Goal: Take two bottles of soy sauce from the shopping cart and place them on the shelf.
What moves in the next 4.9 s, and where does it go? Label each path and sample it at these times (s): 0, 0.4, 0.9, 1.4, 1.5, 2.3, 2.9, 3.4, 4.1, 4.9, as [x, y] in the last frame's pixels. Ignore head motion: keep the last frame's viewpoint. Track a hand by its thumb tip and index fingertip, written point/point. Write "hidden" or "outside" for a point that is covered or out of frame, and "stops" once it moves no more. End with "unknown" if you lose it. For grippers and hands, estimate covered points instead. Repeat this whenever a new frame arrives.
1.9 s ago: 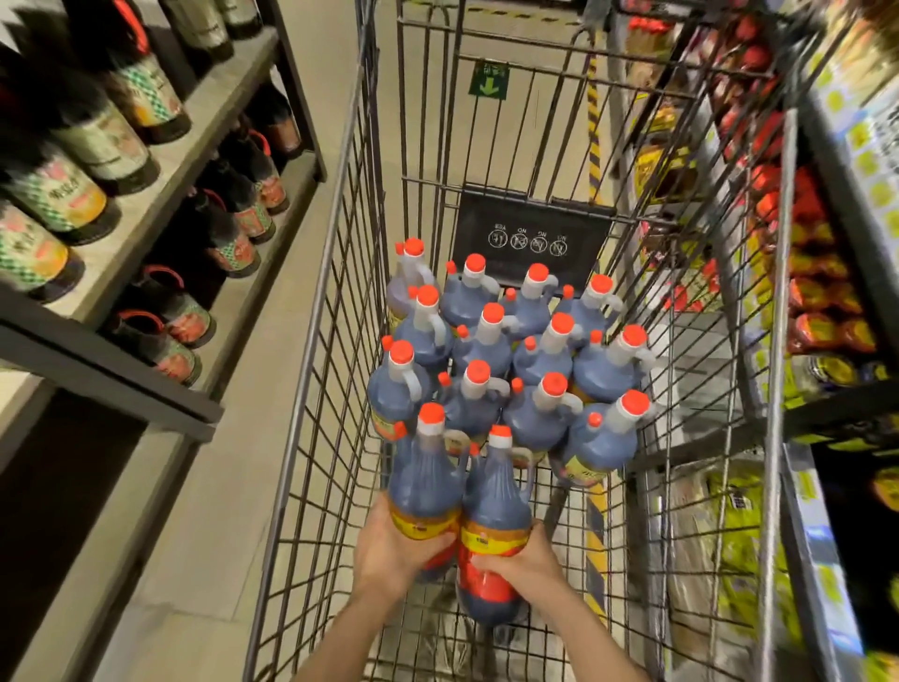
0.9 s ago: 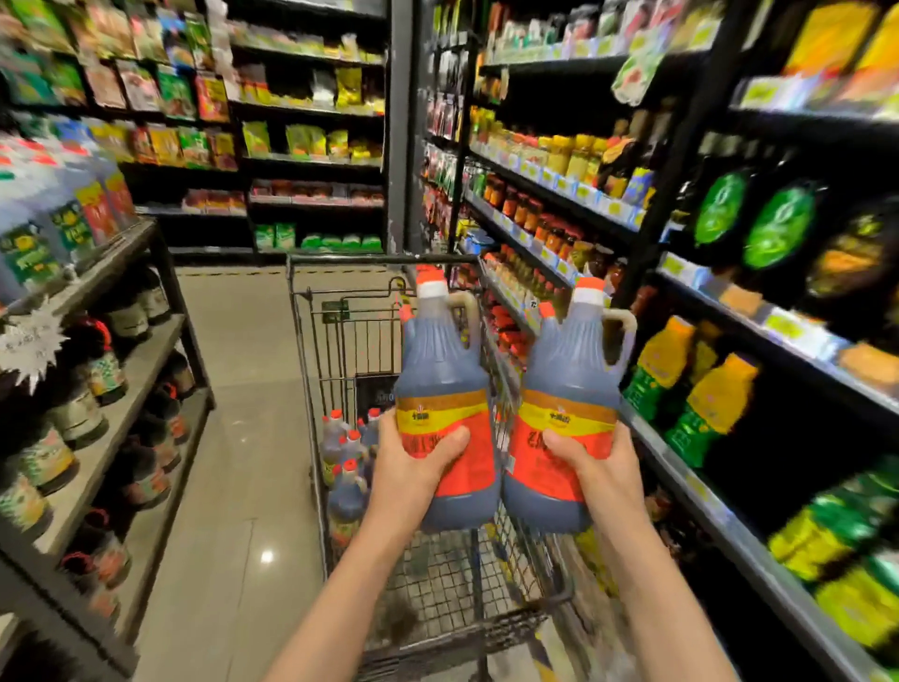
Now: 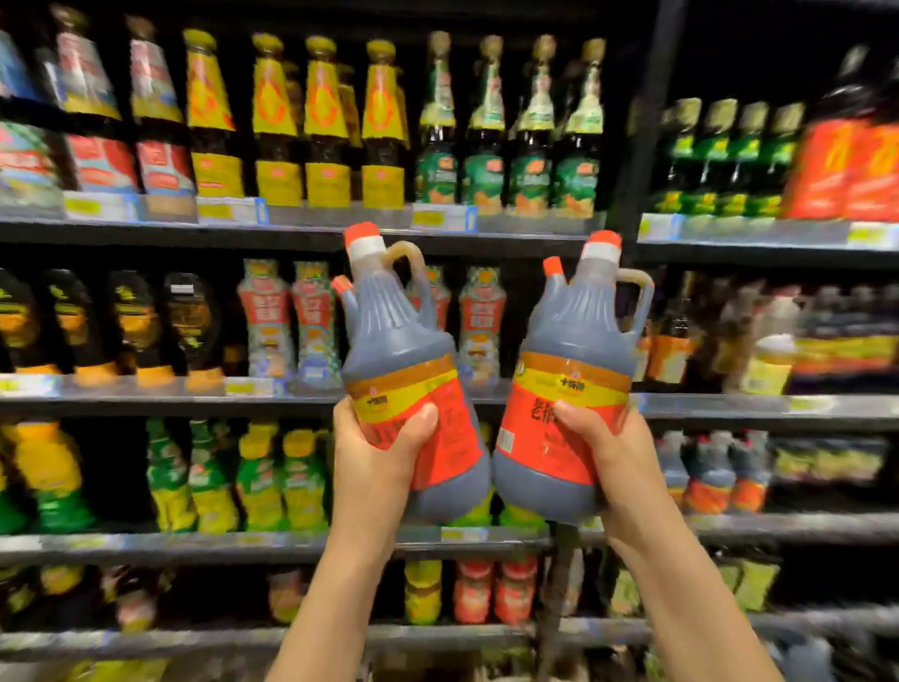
soy sauce jug with red and gold label: [410, 397] outside outside outside outside outside outside outside outside outside
soy sauce jug with red and gold label: [565, 397] outside outside outside outside outside outside outside outside outside
left hand: [433, 414]/[396, 382] outside/[819, 369] outside outside outside outside outside outside outside outside
right hand: [554, 419]/[552, 380] outside outside outside outside outside outside outside outside outside

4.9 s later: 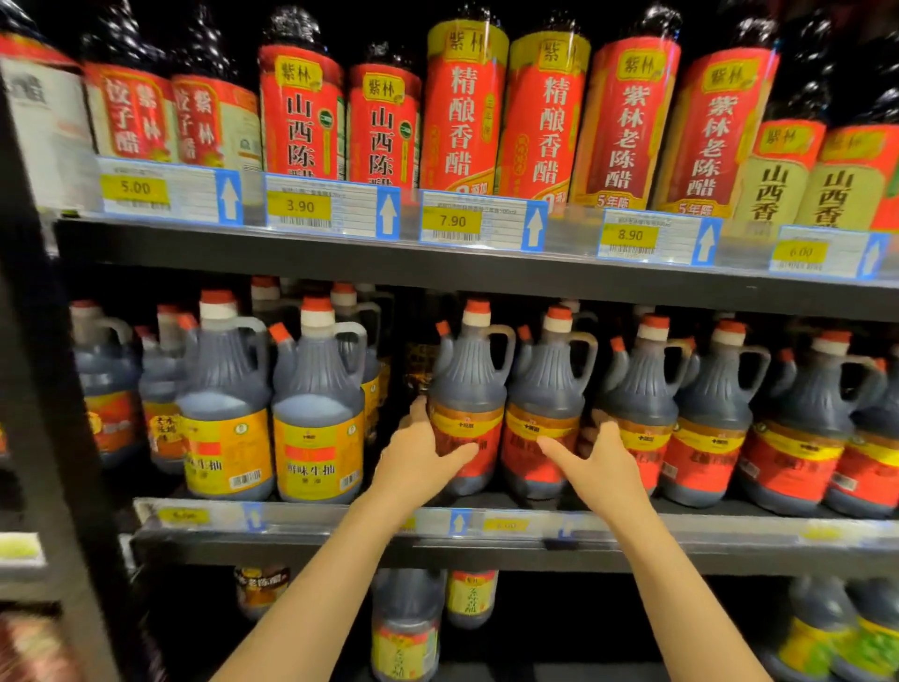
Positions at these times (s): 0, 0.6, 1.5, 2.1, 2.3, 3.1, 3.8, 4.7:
soy sauce jug with red and gold label: [466, 408] [391, 462] hidden hidden hidden hidden hidden hidden
soy sauce jug with red and gold label: [542, 415] [481, 473] hidden hidden hidden hidden hidden hidden
left hand: [474, 439]/[423, 388] outside unknown
right hand: [540, 437]/[588, 407] outside unknown

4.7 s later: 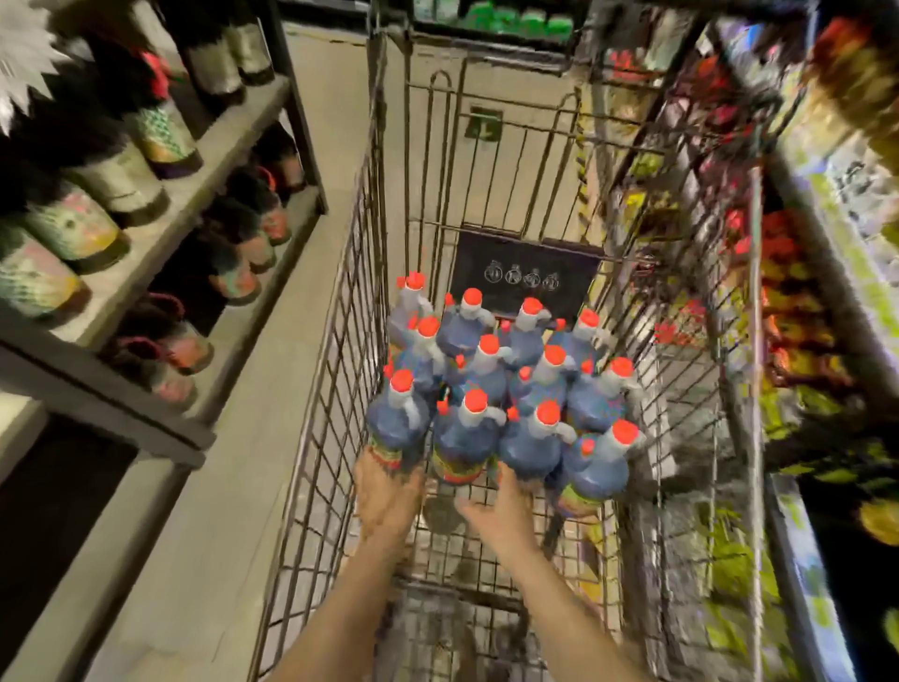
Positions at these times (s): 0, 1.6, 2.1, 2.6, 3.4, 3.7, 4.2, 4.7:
soy sauce jug with pale yellow label: [396, 425] [413, 436] [424, 431] [420, 454] [479, 393] hidden hidden hidden
soy sauce jug with pale yellow label: [465, 439] [477, 489] [487, 485] [488, 490] [651, 514] hidden hidden hidden
left hand: [432, 458]/[402, 443] [450, 458]/[384, 426] [456, 462]/[416, 421] [453, 484]/[403, 447] [564, 470]/[444, 332] unknown
right hand: [457, 497]/[489, 454] [446, 513]/[487, 484] [456, 515]/[494, 480] [457, 521]/[486, 494] [559, 506]/[685, 476] unknown

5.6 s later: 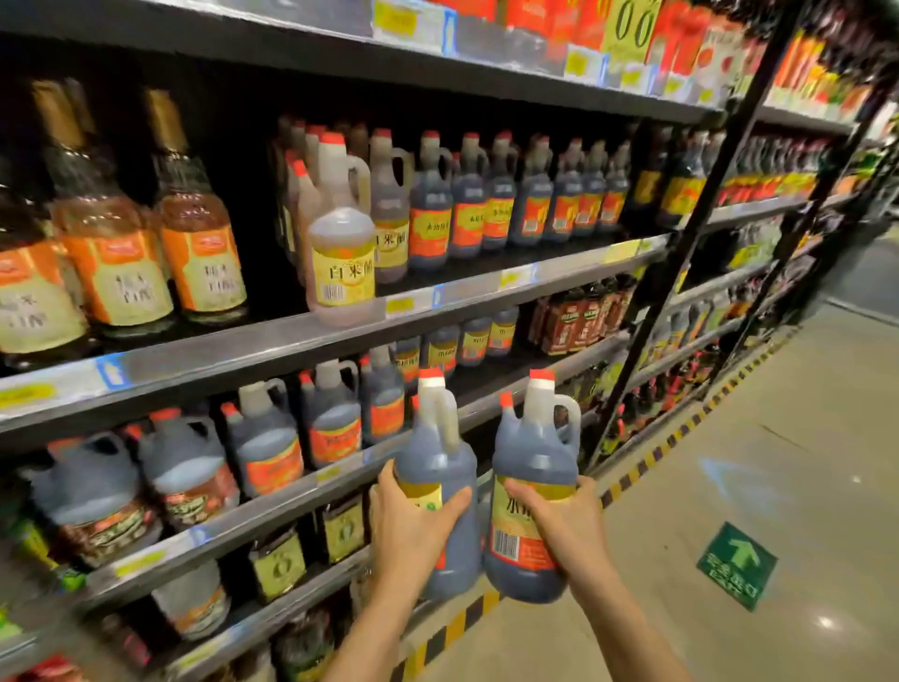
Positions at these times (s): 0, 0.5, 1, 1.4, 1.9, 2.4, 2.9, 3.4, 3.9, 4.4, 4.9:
soy sauce jug with pale yellow label: [435, 499] [457, 429] [464, 386] [444, 375] [434, 372] [435, 376] [434, 378] [437, 377] [452, 376] [452, 376] hidden
soy sauce jug with pale yellow label: [532, 499] [517, 412] [507, 366] [482, 357] [473, 361] [474, 363] [474, 361] [476, 360] [487, 359] [487, 359] hidden
left hand: [464, 484]/[398, 450] [476, 415]/[421, 410] [473, 374]/[423, 379] [452, 361]/[409, 375] [452, 372]/[403, 373] [454, 378]/[407, 387] [452, 385]/[406, 390] [447, 390]/[404, 389] [479, 416]/[459, 415] outside unknown
right hand: [498, 485]/[538, 474] [498, 412]/[520, 406] [483, 364]/[492, 365] [464, 349]/[471, 346] [458, 367]/[467, 339] [462, 381]/[469, 349] [462, 378]/[471, 347] [477, 385]/[482, 361] [516, 403]/[510, 391] [350, 666]/[321, 624] unknown

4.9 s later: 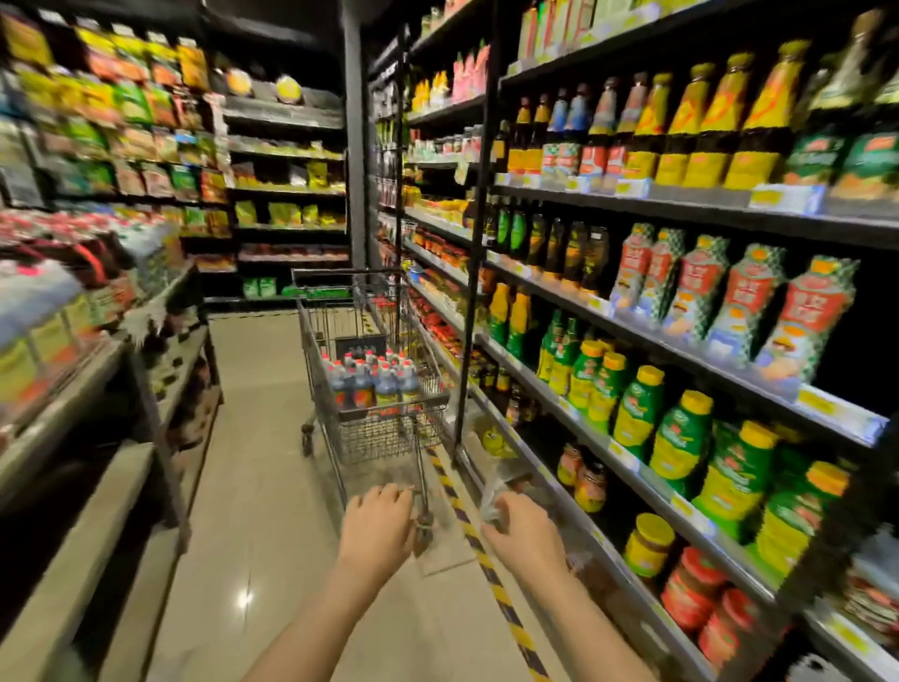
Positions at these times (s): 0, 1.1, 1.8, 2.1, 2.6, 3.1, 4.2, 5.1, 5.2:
soy sauce jug with pale yellow label: [386, 389] [386, 389] [386, 389] [386, 389] [379, 389] [374, 391] [388, 313] [597, 368] [640, 391]
soy sauce jug with pale yellow label: [410, 387] [410, 387] [410, 387] [410, 387] [403, 389] [397, 386] [426, 320] [659, 396] [712, 430]
left hand: [417, 535]/[408, 511] [382, 372]/[376, 368] [383, 392]/[377, 390] [391, 401]/[379, 396] [392, 393]/[373, 392] [387, 397]/[369, 393] [400, 320]/[385, 313] [607, 382]/[598, 359] [649, 407]/[643, 379]
right hand: [480, 519]/[489, 504] [408, 368]/[416, 369] [401, 394]/[413, 391] [402, 403]/[416, 394] [396, 406]/[411, 395] [387, 397]/[405, 396] [414, 329]/[436, 325] [640, 399]/[691, 408] [686, 429]/[750, 447]

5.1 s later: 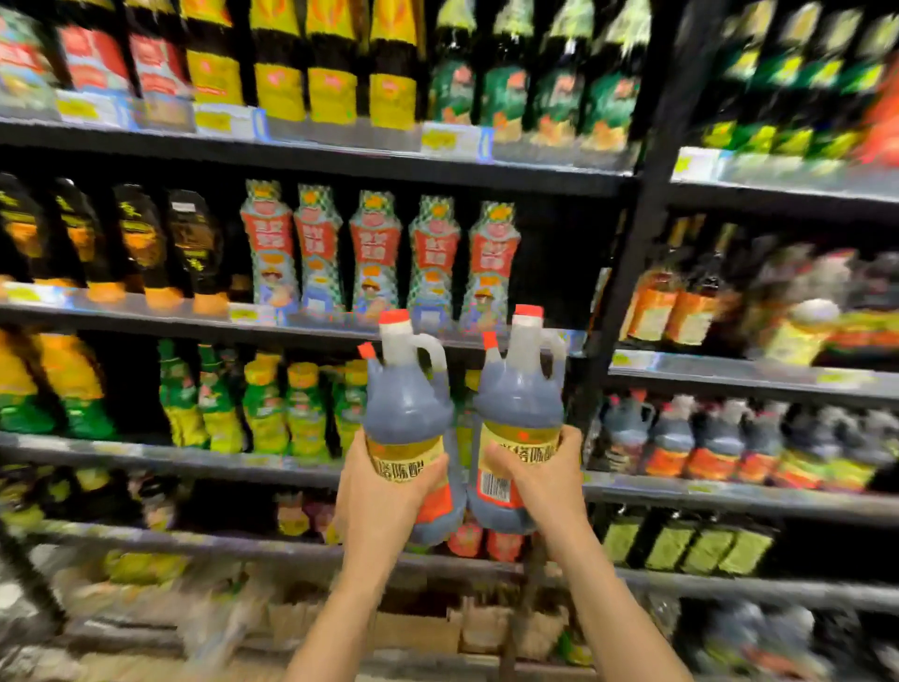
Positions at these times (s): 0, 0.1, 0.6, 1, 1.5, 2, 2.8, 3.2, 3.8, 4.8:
soy sauce jug with pale yellow label: [412, 439] [488, 437] [777, 489] outside outside outside outside outside outside [893, 467]
soy sauce jug with pale yellow label: [515, 432] [594, 440] outside outside outside outside outside outside outside outside
left hand: [446, 453]/[397, 421] [524, 455]/[470, 416] [826, 514]/[752, 455] outside/[894, 487] outside outside outside/[886, 446] outside/[873, 447] outside/[866, 449] outside/[873, 474]
right hand: [486, 444]/[537, 421] [557, 450]/[611, 431] [853, 534]/outside outside outside outside outside outside outside outside

